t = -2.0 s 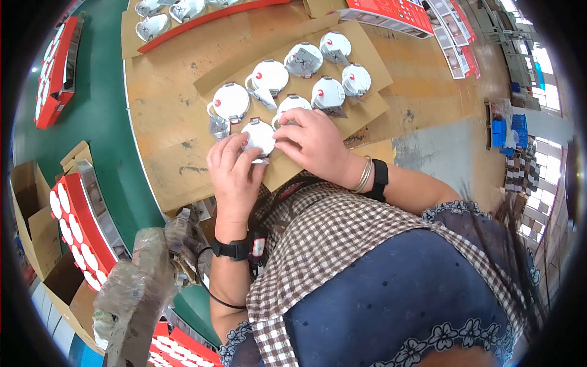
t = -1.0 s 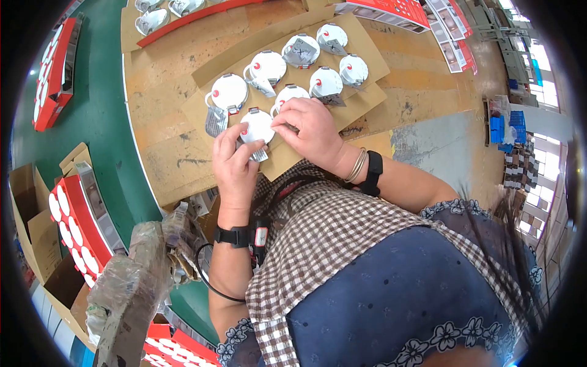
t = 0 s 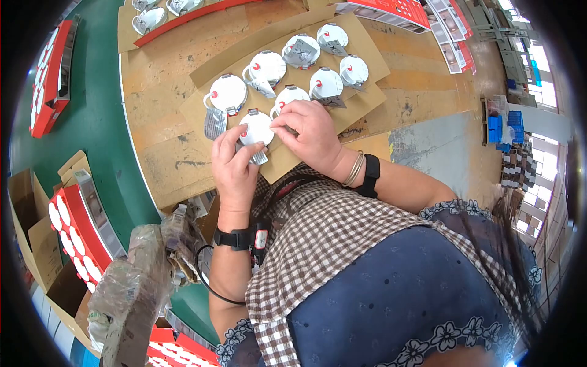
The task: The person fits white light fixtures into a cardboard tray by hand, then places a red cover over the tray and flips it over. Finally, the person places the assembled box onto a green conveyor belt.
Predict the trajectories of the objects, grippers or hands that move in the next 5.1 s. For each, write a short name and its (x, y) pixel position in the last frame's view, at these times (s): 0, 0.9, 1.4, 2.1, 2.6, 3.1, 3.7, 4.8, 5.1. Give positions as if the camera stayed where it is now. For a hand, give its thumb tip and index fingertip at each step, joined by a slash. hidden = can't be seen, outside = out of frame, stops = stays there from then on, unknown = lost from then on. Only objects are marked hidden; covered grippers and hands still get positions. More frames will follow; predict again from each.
red cardboard tray of eight white lights: (285, 87) (307, 85) (353, 60) (402, 70) outside outside outside (410, 172) (411, 260)
left hand: (254, 154)/(257, 145) (205, 166)/(199, 151) (290, 102)/(248, 92) (346, 87)/(335, 76) unknown
right hand: (276, 130)/(277, 127) (398, 49)/(397, 51) (424, 58)/(413, 43) (457, 48)/(437, 47) (497, 12)/outside outside outside (423, 40)/(408, 31) (404, 44)/(388, 36)

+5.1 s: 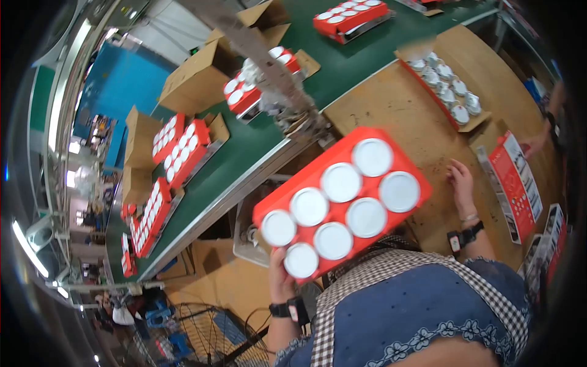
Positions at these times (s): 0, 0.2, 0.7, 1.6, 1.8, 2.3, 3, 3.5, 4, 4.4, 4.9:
red cardboard tray of eight white lights: (339, 209) (340, 186) (409, 15) outside outside outside (330, 1) stops
red cardboard tray of eight white lights: (444, 88) (444, 88) (444, 88) (444, 88) (444, 88) (444, 88) (435, 70) (419, 112) (422, 135) (441, 128) (443, 129)
left hand: (280, 249)/(284, 236) (295, 235)/(297, 220) (378, 22)/(378, 22) outside outside outside/(306, 4) (407, 37)/(406, 38) (383, 91)/(382, 89) (387, 103)/(387, 103) (459, 127)/(467, 121) (454, 142)/(461, 141)
right hand: (451, 168)/(449, 160) (454, 163)/(450, 157) (469, 174)/(466, 171) (421, 91)/(424, 82) (416, 89)/(420, 82) (419, 96)/(425, 89) (469, 89)/(470, 94) (466, 142)/(466, 144) (462, 178)/(462, 180) (474, 166)/(475, 171) (472, 155)/(472, 153)

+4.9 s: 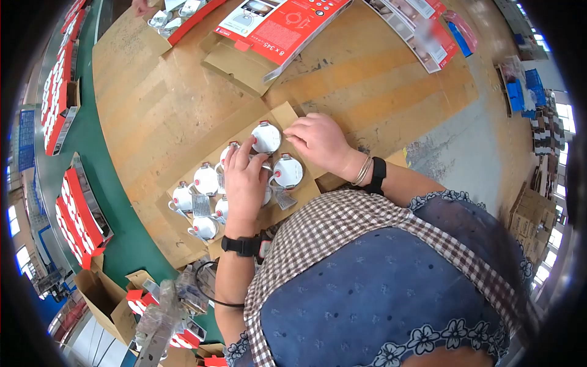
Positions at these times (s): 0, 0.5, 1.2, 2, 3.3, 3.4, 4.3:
left hand: (262, 167)/(264, 156) (262, 165)/(271, 151) (263, 163)/(270, 150) (265, 162)/(269, 153) (265, 163)/(270, 153) (266, 163)/(270, 153) (286, 191)/(282, 175)
right hand: (291, 140)/(287, 135) (280, 140)/(284, 140) (281, 139)/(285, 139) (281, 139)/(284, 140) (282, 140)/(284, 139) (283, 140)/(284, 138) (306, 176)/(305, 171)

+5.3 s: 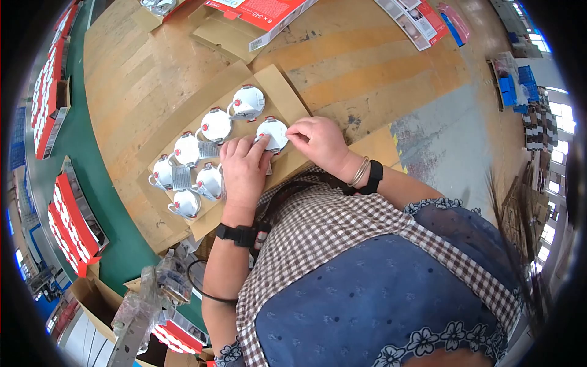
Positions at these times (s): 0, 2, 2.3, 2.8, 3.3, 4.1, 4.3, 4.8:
left hand: (267, 155)/(266, 138) (269, 152)/(266, 135) (267, 155)/(265, 137) (204, 149)/(198, 135) (213, 146)/(206, 133) (216, 144)/(210, 133) (215, 143)/(209, 133) (218, 148)/(214, 137)
right hand: (289, 137)/(290, 136) (287, 133)/(289, 131) (289, 128)/(290, 127) (229, 129)/(227, 126) (235, 131)/(231, 124) (233, 130)/(234, 127) (227, 129)/(231, 128) (256, 157)/(256, 151)

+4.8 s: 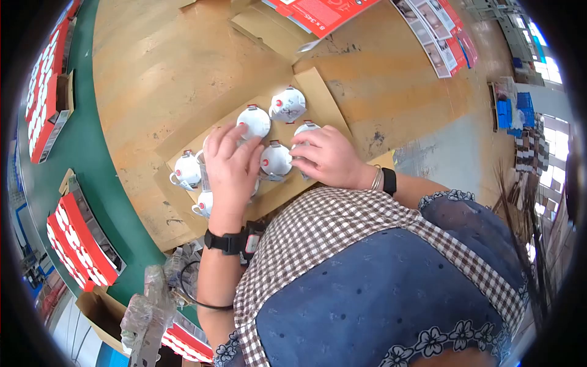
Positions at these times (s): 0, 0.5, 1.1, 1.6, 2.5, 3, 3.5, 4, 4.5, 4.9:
left hand: (254, 146)/(252, 135) (278, 181)/(277, 173) (264, 171)/(266, 161) stops
right hand: (294, 160)/(295, 154) (304, 176)/(306, 171) (289, 158)/(292, 157) stops

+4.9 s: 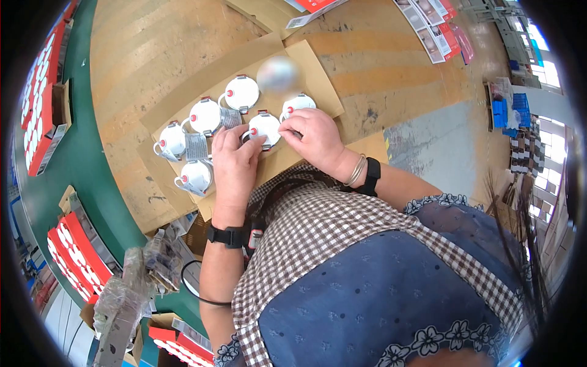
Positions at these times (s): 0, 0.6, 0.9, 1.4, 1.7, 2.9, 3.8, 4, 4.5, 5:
left hand: (256, 147)/(261, 138) (257, 147)/(261, 138) (257, 146)/(261, 136) (251, 150)/(252, 141) (201, 144)/(198, 132) (214, 152)/(211, 143) (214, 153)/(211, 146) (214, 153)/(211, 146) (214, 152)/(212, 145) (207, 150)/(204, 141)
right hand: (282, 132)/(286, 130) (281, 131)/(285, 129) (281, 131)/(285, 129) (289, 122)/(288, 116) (251, 120)/(249, 116) (233, 135)/(236, 133) (233, 137)/(235, 132) (234, 137)/(235, 132) (233, 137)/(234, 132) (252, 184)/(251, 176)

